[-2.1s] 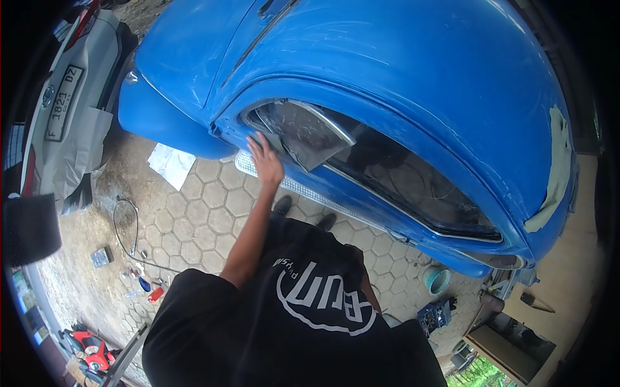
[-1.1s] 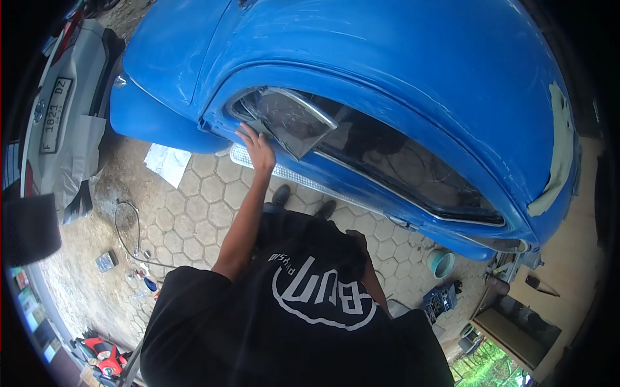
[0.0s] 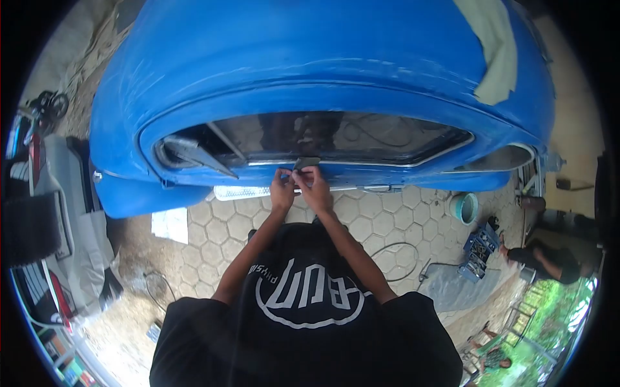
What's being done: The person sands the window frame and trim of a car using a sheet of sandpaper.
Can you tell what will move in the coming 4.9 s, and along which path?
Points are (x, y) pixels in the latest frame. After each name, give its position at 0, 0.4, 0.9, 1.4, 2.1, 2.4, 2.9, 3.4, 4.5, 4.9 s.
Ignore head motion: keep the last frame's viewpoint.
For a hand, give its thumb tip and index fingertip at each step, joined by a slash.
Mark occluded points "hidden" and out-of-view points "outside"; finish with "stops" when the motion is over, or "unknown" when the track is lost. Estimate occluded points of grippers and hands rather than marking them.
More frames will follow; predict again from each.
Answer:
dark gray sandpaper sheet: (306, 165) (330, 165) (359, 171) (360, 165) (408, 168) (429, 160) (442, 160) (425, 165) (414, 171) (413, 173)
left hand: (294, 173)/(291, 175) (308, 176)/(312, 167) (277, 177)/(282, 171) (279, 166)/(285, 163) (279, 168)/(284, 167) (289, 167)/(294, 166) (305, 170)/(309, 169) stops
right hand: (297, 174)/(304, 169) (315, 177)/(331, 163) (332, 174)/(358, 168) (339, 167)/(365, 167) (389, 168)/(409, 169) (409, 167)/(428, 163) (438, 163)/(444, 166) (423, 166)/(432, 177) (414, 170)/(426, 177) (412, 171)/(423, 178)

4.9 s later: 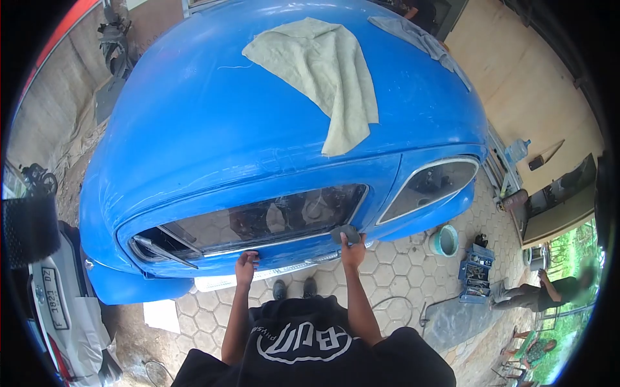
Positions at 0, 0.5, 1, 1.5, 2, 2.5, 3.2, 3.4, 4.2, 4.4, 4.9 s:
dark gray sandpaper sheet: (346, 234) (347, 231) (346, 234) (331, 237) (314, 243) (336, 235) (373, 201) (362, 210) (375, 193) (375, 193) (362, 193)
left hand: (251, 255)/(256, 254) (253, 253)/(258, 252) (258, 251)/(263, 251) (273, 251)/(277, 250) (280, 256)/(282, 252) (269, 255)/(272, 250) (267, 255)/(270, 252) (268, 253)/(272, 250) (260, 252)/(264, 250) (256, 251)/(259, 249) (239, 240)/(243, 238)
right hand: (343, 233)/(358, 235) (344, 230)/(360, 232) (341, 232)/(356, 231) (326, 237)/(338, 233) (310, 243)/(320, 243) (329, 236)/(343, 239) (367, 201)/(381, 213) (362, 205)/(377, 216) (371, 187)/(389, 199) (372, 186)/(391, 197) (366, 187)/(378, 195)

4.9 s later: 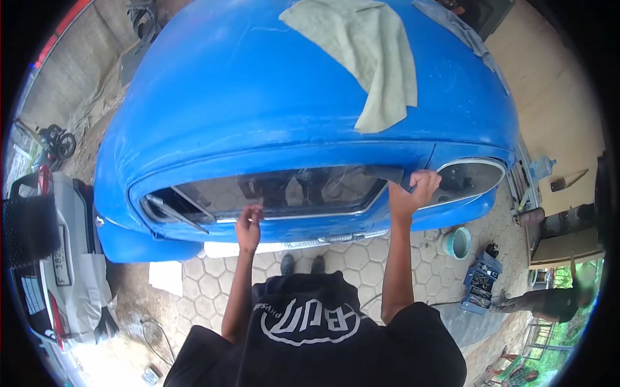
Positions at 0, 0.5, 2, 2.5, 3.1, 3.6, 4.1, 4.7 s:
dark gray sandpaper sheet: (389, 177) (384, 178) (309, 165) (379, 165) (381, 169) (386, 175) (405, 188) (368, 226)
left hand: (255, 209)/(259, 207) (224, 174)/(208, 153) (213, 172)/(208, 149) (216, 170)/(210, 149) (347, 210)/(342, 191) (368, 194)/(366, 190) (318, 230)/(324, 225) (280, 233)/(283, 231)
right hand: (395, 172)/(406, 182) (378, 170)/(391, 182) (312, 160)/(344, 161) (374, 167)/(386, 158) (391, 187)/(408, 179) (380, 183)/(403, 176) (395, 182)/(417, 188) (366, 216)/(378, 224)

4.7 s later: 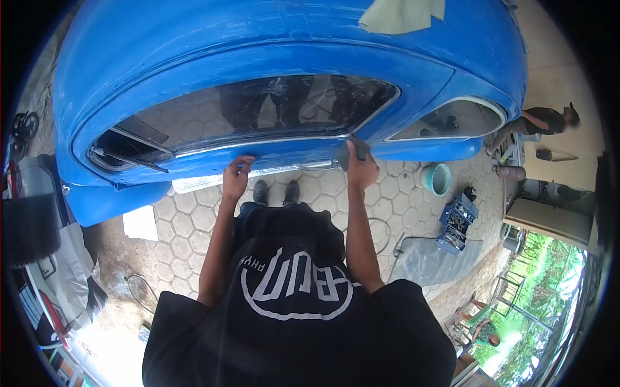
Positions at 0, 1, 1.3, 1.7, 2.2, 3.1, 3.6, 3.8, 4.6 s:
dark gray sandpaper sheet: (353, 153) (300, 153) (273, 155) (253, 158) (240, 158) (234, 158) (252, 156) (245, 157) (294, 151)
left hand: (248, 162)/(252, 159) (245, 157)/(249, 155) (244, 158)/(249, 158) (235, 157)/(241, 157) (224, 152)/(228, 155) (219, 152)/(224, 162) (234, 149)/(235, 162) (228, 149)/(233, 161) (276, 144)/(276, 160)
right hand: (351, 142)/(364, 152) (307, 141)/(310, 151) (279, 144)/(288, 154) (255, 148)/(265, 162) (247, 147)/(250, 162) (240, 148)/(248, 162) (261, 146)/(266, 159) (257, 148)/(261, 162) (306, 142)/(307, 156)

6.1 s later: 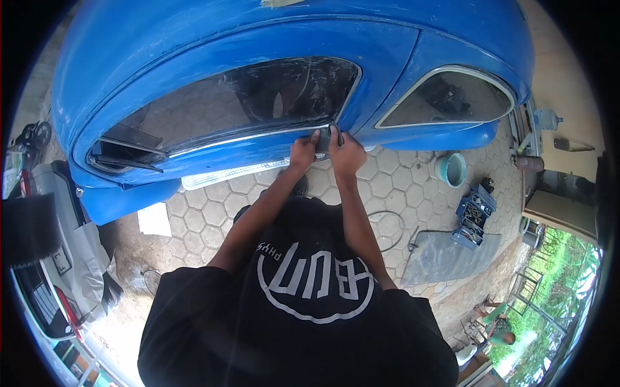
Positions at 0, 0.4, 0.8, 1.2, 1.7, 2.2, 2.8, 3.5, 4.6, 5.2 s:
dark gray sandpaper sheet: (325, 138) (325, 136) (332, 139) (332, 129) (349, 112) (356, 86) (379, 68) (378, 57) (311, 44) (195, 71)
left hand: (319, 130)/(317, 148) (314, 142)/(318, 148) (278, 152)/(285, 154) (255, 166)/(261, 168) (244, 207)/(245, 207) (251, 197)/(251, 196) (245, 197)/(248, 195) (245, 185)/(249, 185) (309, 82)/(292, 38) (219, 89)/(181, 62)
right hand: (336, 128)/(342, 139) (339, 123)/(346, 139) (342, 116)/(352, 136) (343, 113)/(354, 134) (366, 99)/(374, 122) (385, 79)/(379, 102) (387, 43)/(393, 73) (396, 28)/(410, 71) (388, 49)/(396, 55) (335, 212)/(338, 207)

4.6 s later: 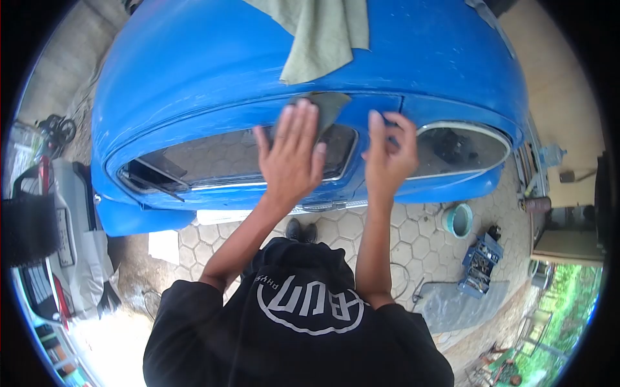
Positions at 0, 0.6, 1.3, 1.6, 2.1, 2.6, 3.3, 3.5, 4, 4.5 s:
dark gray sandpaper sheet: (316, 112) (227, 125) (157, 137) (114, 153) (108, 182) (134, 199) (137, 201) (134, 198) (133, 194) (110, 172)
left hand: (313, 144)/(302, 107) (245, 142)/(217, 114) (179, 139)/(149, 136) (127, 149)/(125, 143) (109, 180)/(114, 173) (133, 195)/(136, 195) (137, 198)/(143, 198) (133, 198)/(139, 195) (135, 191)/(131, 194) (119, 182)/(102, 174)
right hand: (373, 117)/(382, 120) (339, 260)/(342, 255) (338, 233)/(340, 235) (335, 241)/(337, 243) (331, 244)/(334, 245) (290, 236)/(294, 235) (270, 251)/(274, 251) (270, 249)/(274, 250) (273, 245)/(277, 245) (275, 242)/(278, 242)

